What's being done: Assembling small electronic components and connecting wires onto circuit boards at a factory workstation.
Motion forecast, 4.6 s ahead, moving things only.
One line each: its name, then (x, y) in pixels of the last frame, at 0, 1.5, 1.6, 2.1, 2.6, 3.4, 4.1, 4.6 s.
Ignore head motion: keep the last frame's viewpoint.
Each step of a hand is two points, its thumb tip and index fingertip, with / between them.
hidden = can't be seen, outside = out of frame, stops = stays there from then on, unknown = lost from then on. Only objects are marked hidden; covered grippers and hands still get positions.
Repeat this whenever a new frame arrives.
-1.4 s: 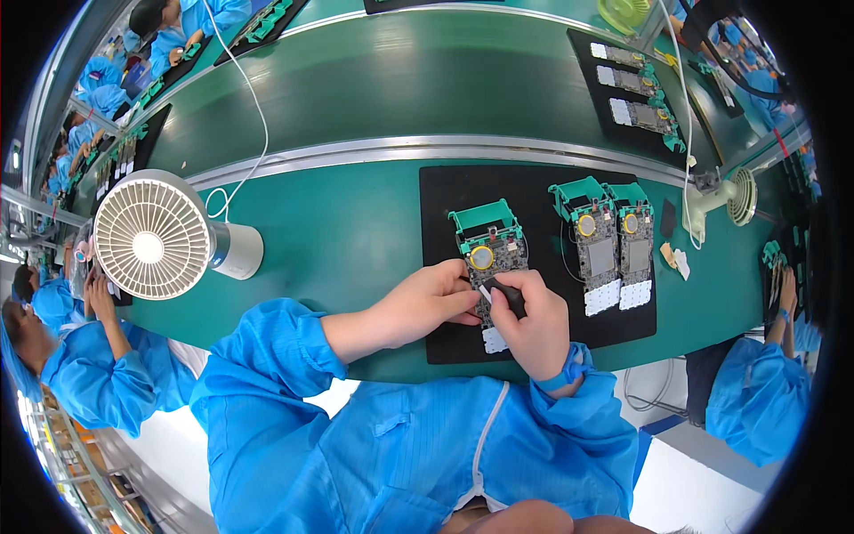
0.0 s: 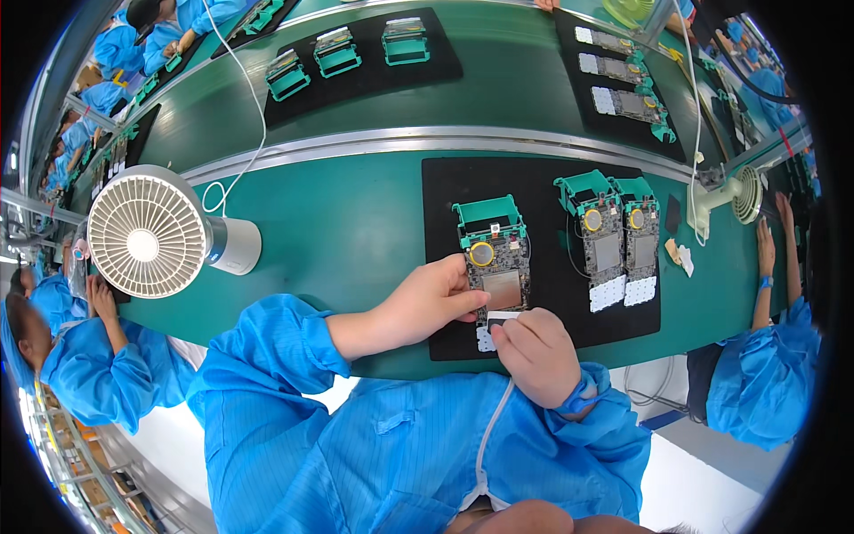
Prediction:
circuit board with green bracket: (496, 271) (506, 258) (506, 258) (515, 314) (506, 315) (493, 316) stops
small black pry tool with white edge: (503, 318) (565, 258) (559, 259) (548, 302) (545, 297) (532, 303) (527, 295) (528, 292)
left hand: (485, 295)/(485, 283) (488, 296)/(499, 273) (490, 300)/(503, 276) (502, 338)/(508, 313) (498, 316)/(492, 303) (475, 311)/(484, 301) (474, 310)/(486, 301) unknown
right hand: (505, 346)/(498, 333) (564, 288)/(553, 277) (551, 293)/(547, 280) (542, 331)/(540, 317) (523, 321)/(522, 306) (508, 321)/(509, 306) stops

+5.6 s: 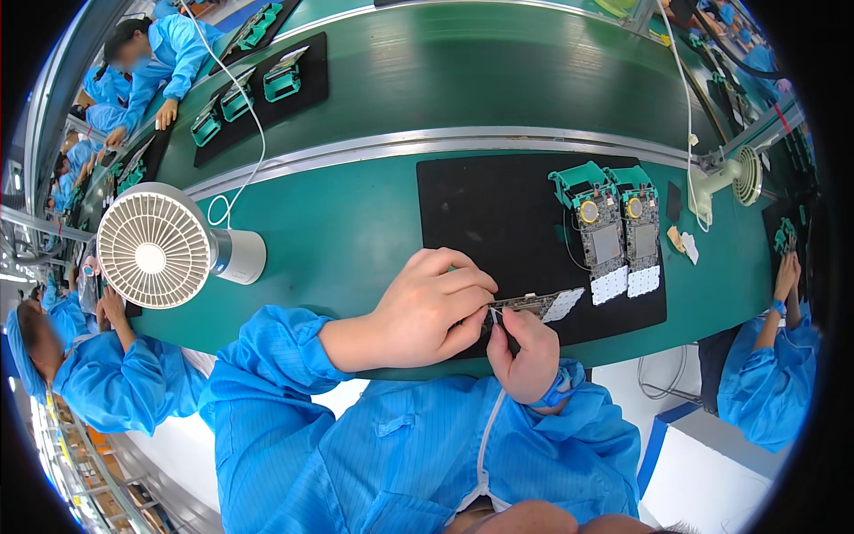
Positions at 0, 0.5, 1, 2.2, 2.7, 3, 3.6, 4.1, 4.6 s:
circuit board with green bracket: (516, 306) (514, 304) (514, 306) (502, 329) (484, 259) (488, 253) (468, 239) (471, 239) (480, 199)
small black pry tool with white edge: (504, 327) (494, 320) (495, 325) (550, 311) hidden hidden hidden (668, 279) (657, 292)
left hand: (479, 314)/(485, 303) (475, 312)/(487, 302) (471, 311)/(485, 303) (474, 339)/(482, 325) (463, 277)/(481, 247) (482, 337)/(498, 308) (501, 349)/(489, 316) (488, 292)/(446, 211) (493, 247)/(475, 176)
right hand: (488, 331)/(494, 312) (487, 326)/(490, 314) (483, 326)/(487, 317) (527, 341)/(531, 314) (509, 271)/(515, 262) (633, 251)/(640, 247) unknown

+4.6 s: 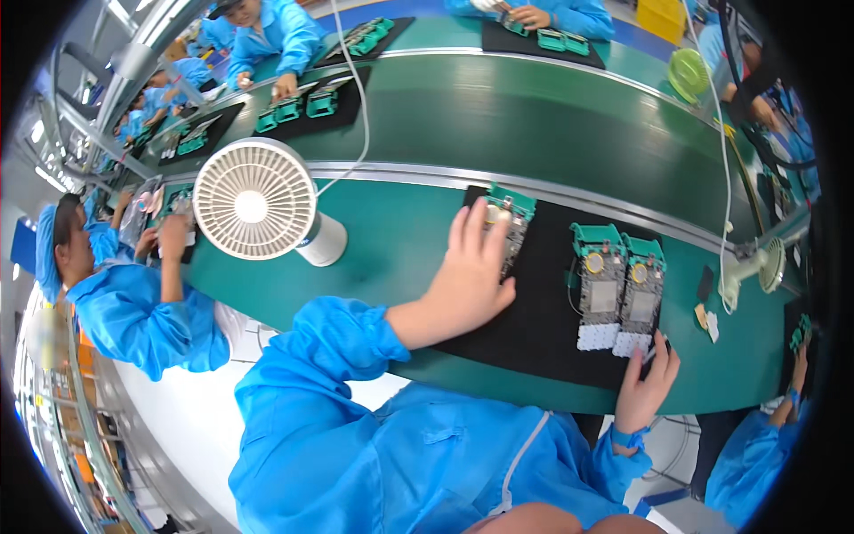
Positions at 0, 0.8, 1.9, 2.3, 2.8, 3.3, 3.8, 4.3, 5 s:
circuit board with green bracket: (600, 286) (579, 297) (572, 303) (572, 303) (570, 303) (582, 306) (578, 333) (576, 337) (572, 309)
small black pry tool with white edge: (651, 354) (623, 365) (590, 359) (590, 357) (578, 353) (602, 355) (589, 377) (602, 307) (607, 283)
left hand: (510, 281)/(506, 216) (564, 322)/(562, 296) (543, 340)/(540, 329) (542, 340)/(539, 331) (540, 344)/(537, 329) (557, 337)/(554, 302) (543, 304)/(595, 281) (552, 304)/(596, 287) (552, 315)/(584, 292)
right hand: (643, 356)/(660, 335) (619, 365)/(629, 345) (579, 358)/(595, 341) (579, 356)/(593, 340) (569, 355)/(583, 337) (577, 374)/(593, 358) (567, 394)/(582, 384) (578, 335)/(584, 330) (578, 319)/(589, 295)

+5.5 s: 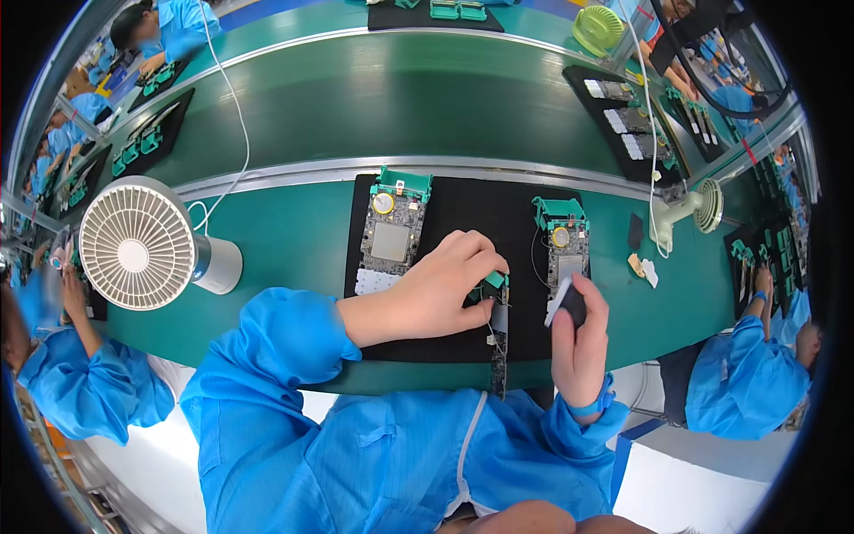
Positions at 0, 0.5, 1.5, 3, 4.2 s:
circuit board with green bracket: (498, 324) (499, 326) (498, 323) (474, 314) (485, 304)
small black pry tool with white edge: (567, 303) (515, 289) (526, 285) (555, 279) (500, 305)
left hand: (484, 305)/(502, 273) (486, 306)/(503, 272) (470, 301)/(507, 280) (440, 336)/(476, 277) (453, 342)/(463, 331)
right hand: (553, 315)/(565, 282) (531, 296)/(527, 277) (510, 299)/(519, 298) (528, 311)/(536, 297) (479, 340)/(487, 331)

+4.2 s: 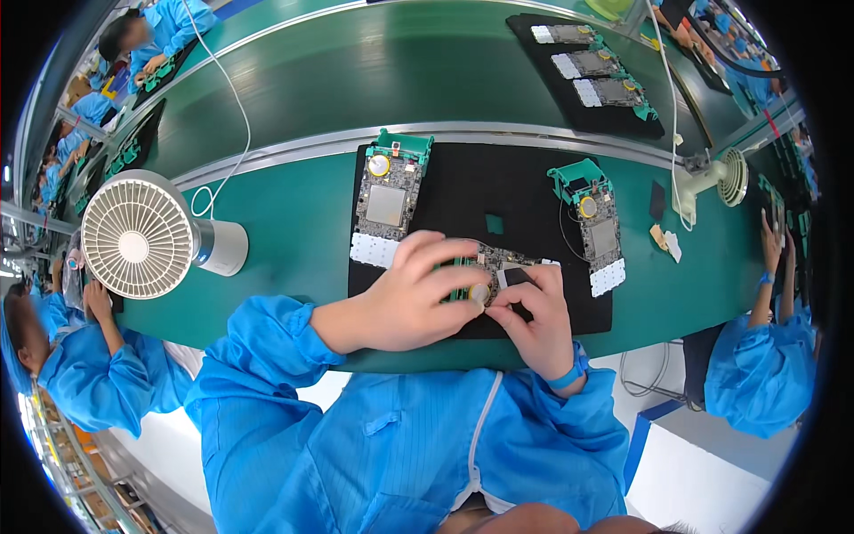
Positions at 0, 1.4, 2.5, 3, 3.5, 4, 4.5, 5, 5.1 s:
circuit board with green bracket: (496, 276) (495, 276) (502, 274) (501, 274) (501, 275) (502, 276) (503, 275) (512, 266) (507, 263)
small black pry tool with white edge: (514, 278) (506, 278) (506, 316) (497, 314) (521, 316) (521, 315) (516, 316) (530, 300) (533, 297)
left hand: (463, 317)/(472, 305) (474, 315)/(463, 315) (474, 318)/(467, 320) (469, 315)/(460, 316) (473, 317)/(465, 311) (477, 317)/(488, 309) (474, 315)/(489, 307) (481, 253)/(536, 230) (469, 250)/(514, 210)
right hand: (491, 315)/(500, 305) (496, 306)/(507, 302) (504, 320)/(501, 301) (497, 320)/(496, 307) (514, 321)/(515, 310) (516, 318)/(517, 305) (509, 317)/(508, 302) (551, 276)/(544, 263) (552, 289)/(546, 271)

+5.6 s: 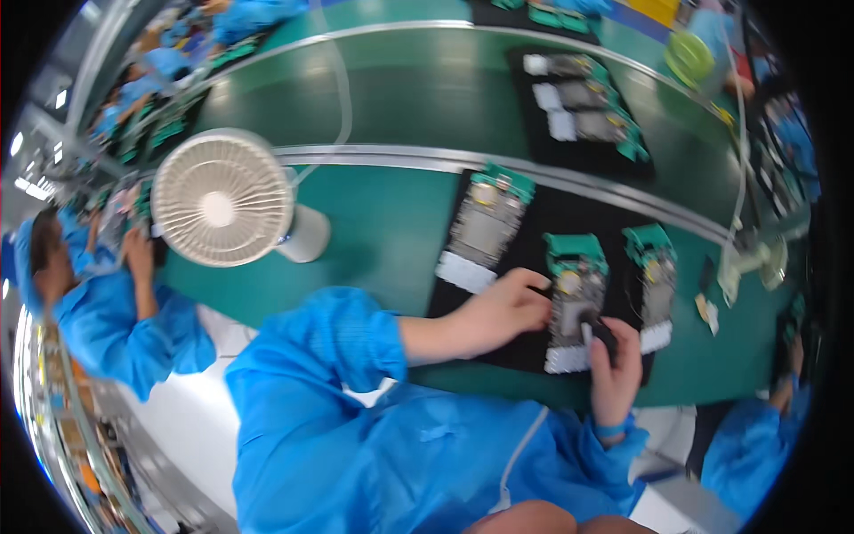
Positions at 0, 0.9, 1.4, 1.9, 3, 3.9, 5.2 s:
circuit board with green bracket: (575, 303) (574, 297) (570, 305) (571, 304) (587, 304) (580, 344) (554, 340)
small black pry tool with white edge: (600, 332) (573, 324) (576, 346) (567, 344) hidden (607, 334) (587, 329)
left hand: (546, 309)/(547, 289) (557, 325)/(563, 316) (558, 322)/(560, 315) (555, 327)/(552, 317) (561, 340)/(581, 305) (565, 355)/(574, 334) (545, 329)/(555, 322)
right hand: (595, 344)/(606, 321) (566, 323)/(577, 310) (580, 354)/(583, 338) (562, 375)/(560, 359) (613, 345)/(612, 329) (598, 357)/(598, 346) (566, 345)/(573, 329)

